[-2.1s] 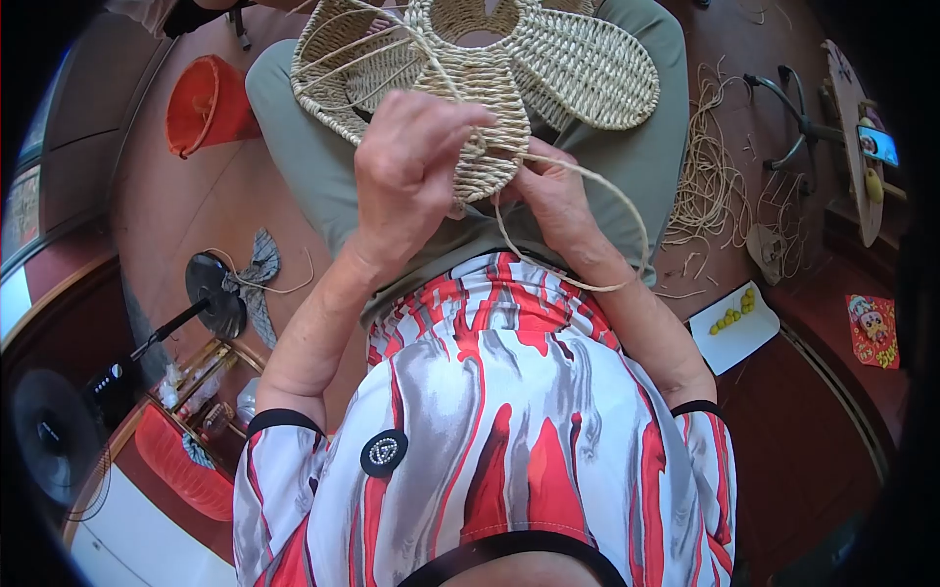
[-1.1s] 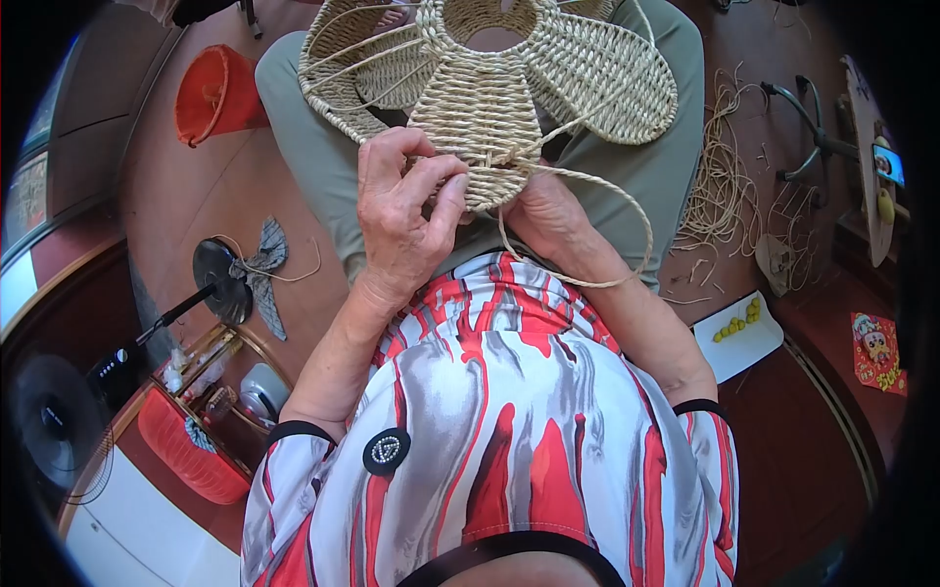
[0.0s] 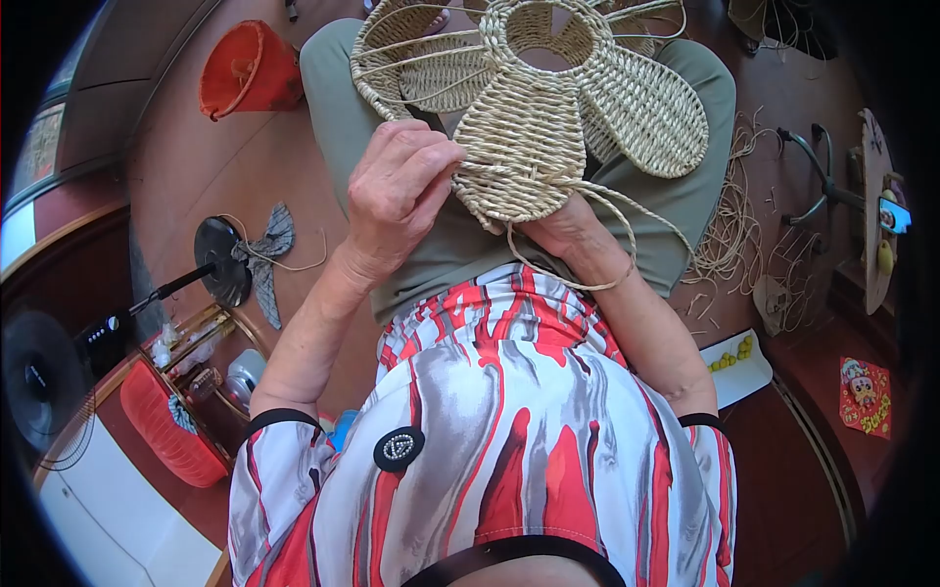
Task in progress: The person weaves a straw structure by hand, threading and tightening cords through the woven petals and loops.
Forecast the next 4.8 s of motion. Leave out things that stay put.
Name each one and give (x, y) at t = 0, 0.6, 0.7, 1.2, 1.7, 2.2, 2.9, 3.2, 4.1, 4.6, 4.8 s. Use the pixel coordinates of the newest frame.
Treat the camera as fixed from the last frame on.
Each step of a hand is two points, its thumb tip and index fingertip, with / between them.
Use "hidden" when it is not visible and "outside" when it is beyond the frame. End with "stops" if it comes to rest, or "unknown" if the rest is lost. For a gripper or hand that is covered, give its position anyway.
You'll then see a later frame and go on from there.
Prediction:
woven straw basket with petals: (529, 95) (530, 96) (530, 95) (530, 87) (529, 89) (538, 97) (532, 99) (539, 102) (559, 82) (558, 90) (550, 125)
twisted straw cord: (632, 242) (633, 247) (630, 248) (602, 239) (424, 122) (288, 71) (294, 144) (399, 150) (367, 92) (428, 157) (337, 187)
left hand: (449, 167)/(456, 154) (455, 180)/(472, 161) (450, 185)/(473, 160) (427, 139)/(458, 104) (371, 103)/(372, 90) (232, 107)/(246, 103) (205, 113)/(208, 124) (374, 135)/(372, 91) (360, 93)/(333, 98) (421, 132)/(436, 113) (449, 188)/(455, 175)
right hand: (519, 162)/(485, 150) (509, 177)/(485, 158) (507, 179)/(486, 154) (480, 137)/(464, 113) (502, 152)/(486, 126) (558, 206)/(551, 181) (578, 225)/(585, 212) (573, 230)/(579, 221) (553, 237)/(587, 186) (589, 186)/(605, 179) (593, 220)/(611, 216)

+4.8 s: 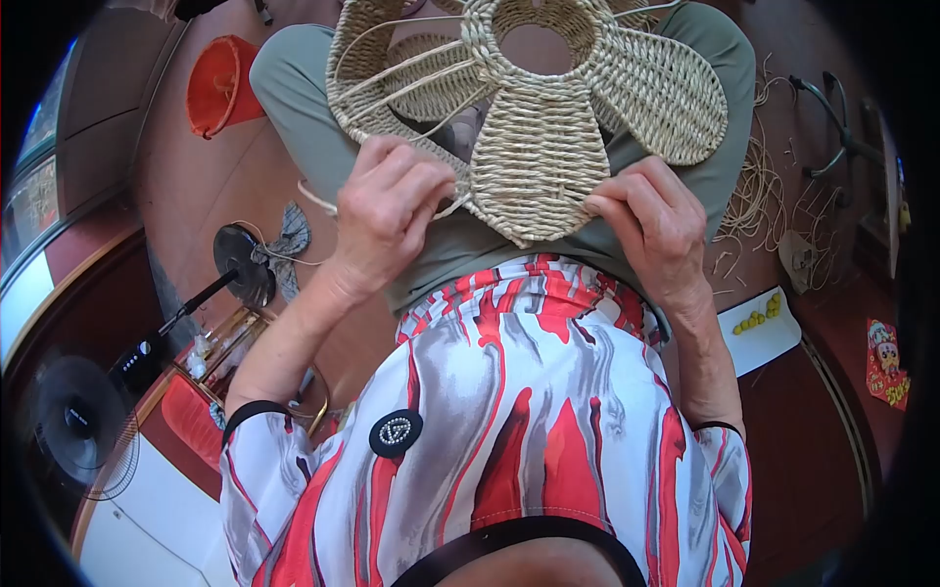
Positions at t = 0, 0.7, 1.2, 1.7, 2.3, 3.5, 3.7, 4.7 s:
twisted straw cord: (323, 204) (398, 209) (360, 176) (362, 182) (394, 185) (407, 161) (407, 245) (376, 238)
left hand: (439, 183)/(441, 170) (393, 187)/(385, 157) (368, 248)/(367, 237) (511, 215)/(515, 195) (581, 202)/(588, 187) (406, 188)/(384, 149) (393, 184)/(386, 169) (369, 186)/(364, 176)
right hand: (593, 200)/(611, 196) (606, 204)/(624, 194) (609, 209)/(632, 200) (601, 205)/(595, 188) (589, 199)/(577, 182) (598, 182)/(598, 174) (635, 161)/(620, 161) (612, 187)/(626, 165)

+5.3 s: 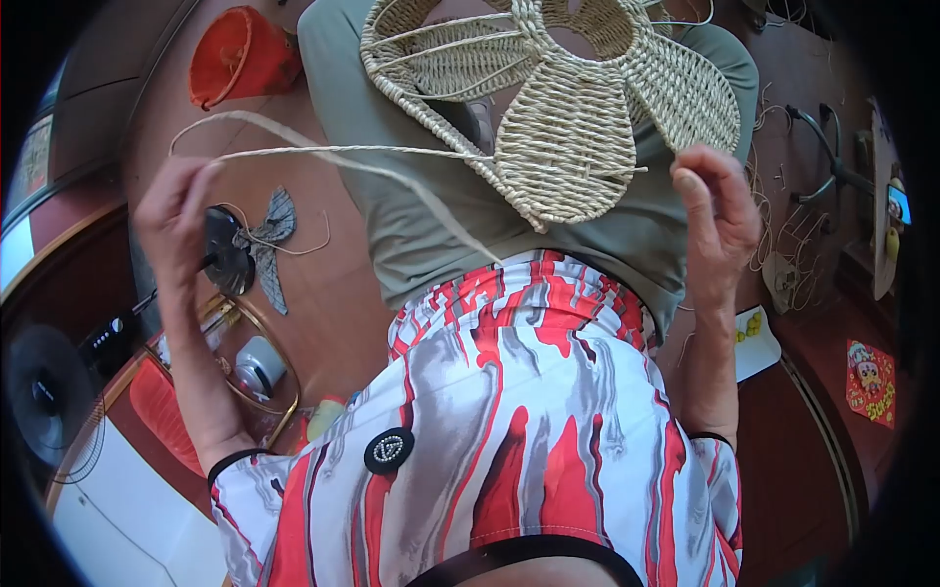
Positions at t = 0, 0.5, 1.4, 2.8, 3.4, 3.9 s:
twisted straw cord: (272, 148) (449, 85) (630, 64) (583, 93) (376, 122) (422, 169)
left hand: (209, 169)/(210, 168) (340, 140)/(331, 112) (475, 150)/(490, 116) (468, 145)/(496, 49) (250, 121)/(239, 92) (407, 187)/(399, 160)
right hand: (664, 168)/(669, 150) (796, 161)/(793, 195) (550, 171)/(547, 158) (534, 176)/(541, 134) (657, 208)/(698, 164) (610, 214)/(629, 176)

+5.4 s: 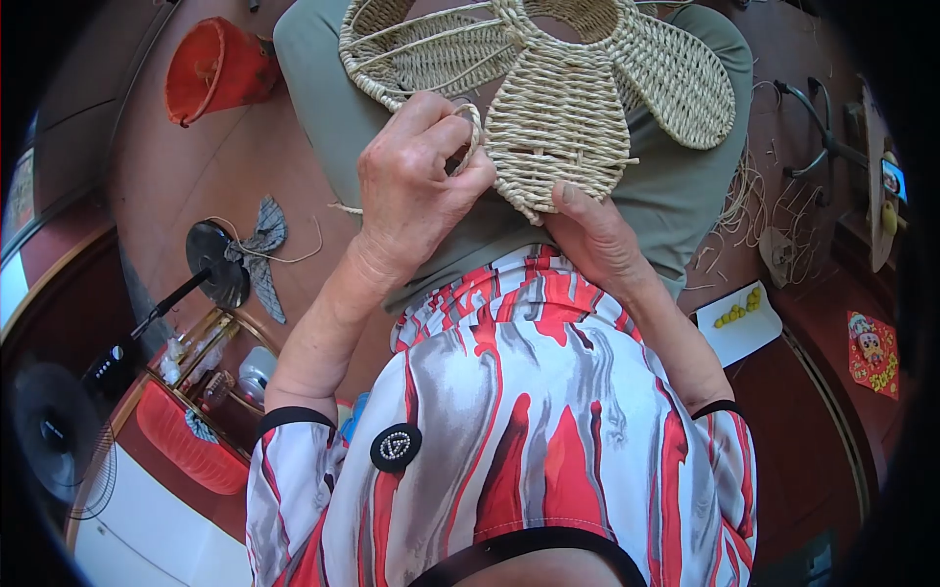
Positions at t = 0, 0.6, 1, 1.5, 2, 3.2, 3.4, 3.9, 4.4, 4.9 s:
woven straw basket with petals: (551, 81) (551, 86) (543, 82) (544, 80) (544, 79) (552, 78) (552, 79) (567, 89) (577, 87) (582, 101)
twisted straw cord: (473, 125) (463, 163) (351, 175) (428, 172) (351, 202) (378, 169) (376, 179) (389, 187) (388, 190) (580, 165)
left hand: (474, 148)/(467, 139) (436, 153)/(440, 143) (227, 126)/(255, 116) (333, 144)/(356, 140) (489, 153)/(469, 152) (481, 166)/(497, 153) (494, 163)/(507, 154) (517, 186)/(530, 168) (523, 175)/(531, 158) (625, 335)/(654, 330)
right hand: (561, 182)/(523, 142) (544, 196)/(509, 166) (530, 191)/(504, 162) (546, 175)/(512, 148) (535, 160)/(501, 142) (527, 161)/(494, 141) (517, 162)/(492, 140) (536, 172)/(521, 151) (557, 157)/(521, 132) (724, 210)/(712, 188)

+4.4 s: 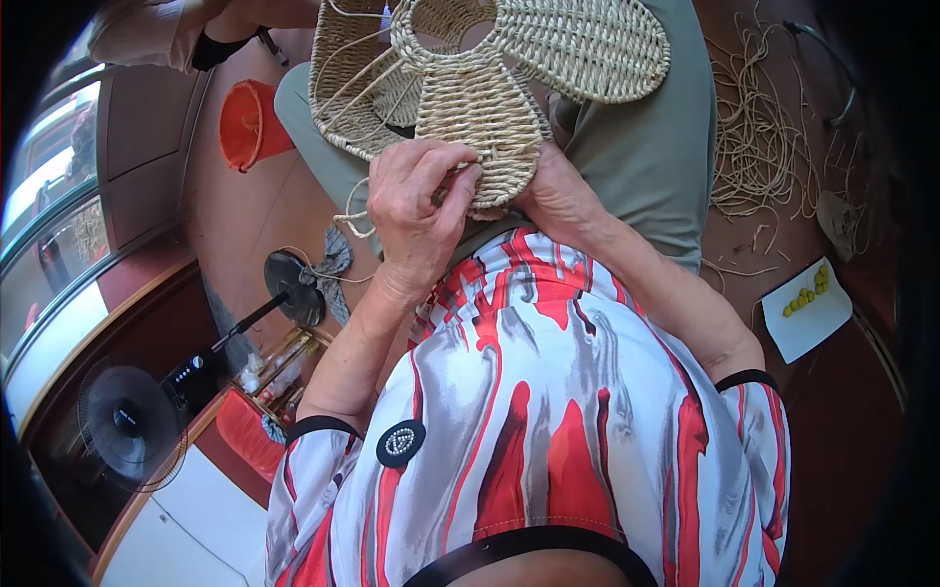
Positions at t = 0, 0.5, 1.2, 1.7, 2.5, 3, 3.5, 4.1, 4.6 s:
woven straw basket with petals: (473, 81) (441, 95) (450, 87) (427, 93) (442, 90) (458, 82) stops
twisted straw cord: (351, 205) (511, 148) (580, 159) (700, 165) (469, 267) (575, 137) (548, 201) (551, 226) (679, 217)
left hand: (469, 171)/(465, 155) (560, 302)/(573, 289) (420, 172)/(412, 165) (564, 237)/(576, 156) (353, 172)/(367, 143) (489, 162)/(503, 137) (500, 167)/(515, 145) (493, 172)/(505, 126) (504, 201)/(466, 150)
right hand: (495, 147)/(469, 134) (674, 148)/(655, 128) (618, 172)/(639, 169) (753, 242)/(740, 207) (516, 206)/(528, 179) (557, 157)/(540, 154) (541, 154)/(524, 148) (546, 143)/(526, 143) (810, 183)/(834, 143)

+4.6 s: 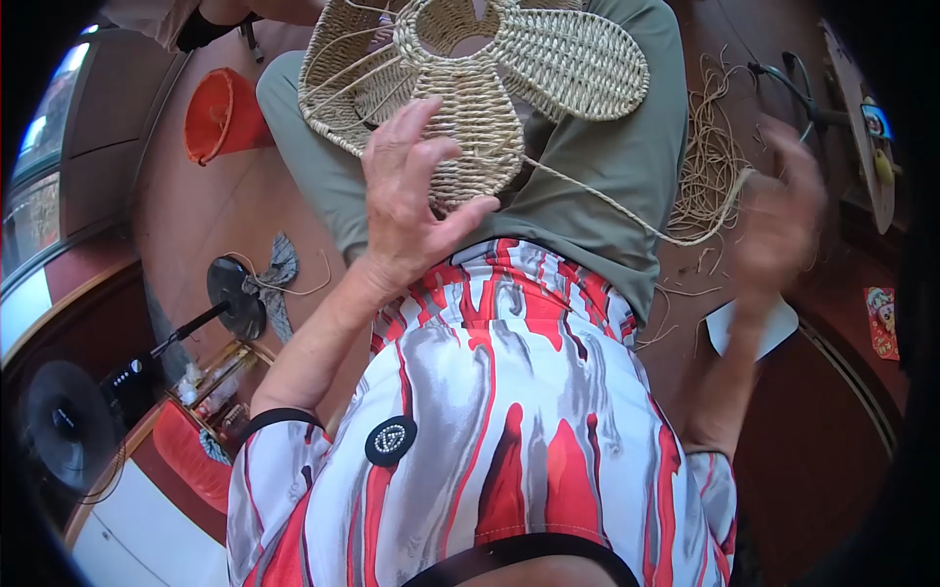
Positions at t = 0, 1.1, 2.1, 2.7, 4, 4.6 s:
woven straw basket with petals: (467, 85) (460, 75) (464, 76) (466, 81) (479, 74) (490, 74)
twisted straw cord: (646, 227) (629, 153) (620, 227) (583, 235) (639, 139) (613, 153)
left hand: (486, 203)/(459, 149) (511, 213)/(515, 194) (490, 195)/(500, 164) (507, 194)/(506, 149) (524, 151)/(487, 57) (529, 160)/(500, 64)
right hand: (766, 197)/(790, 163) (751, 144)/(754, 121) (529, 162)/(517, 146) (507, 155)/(490, 142) (583, 166)/(578, 120) (679, 140)/(695, 178)

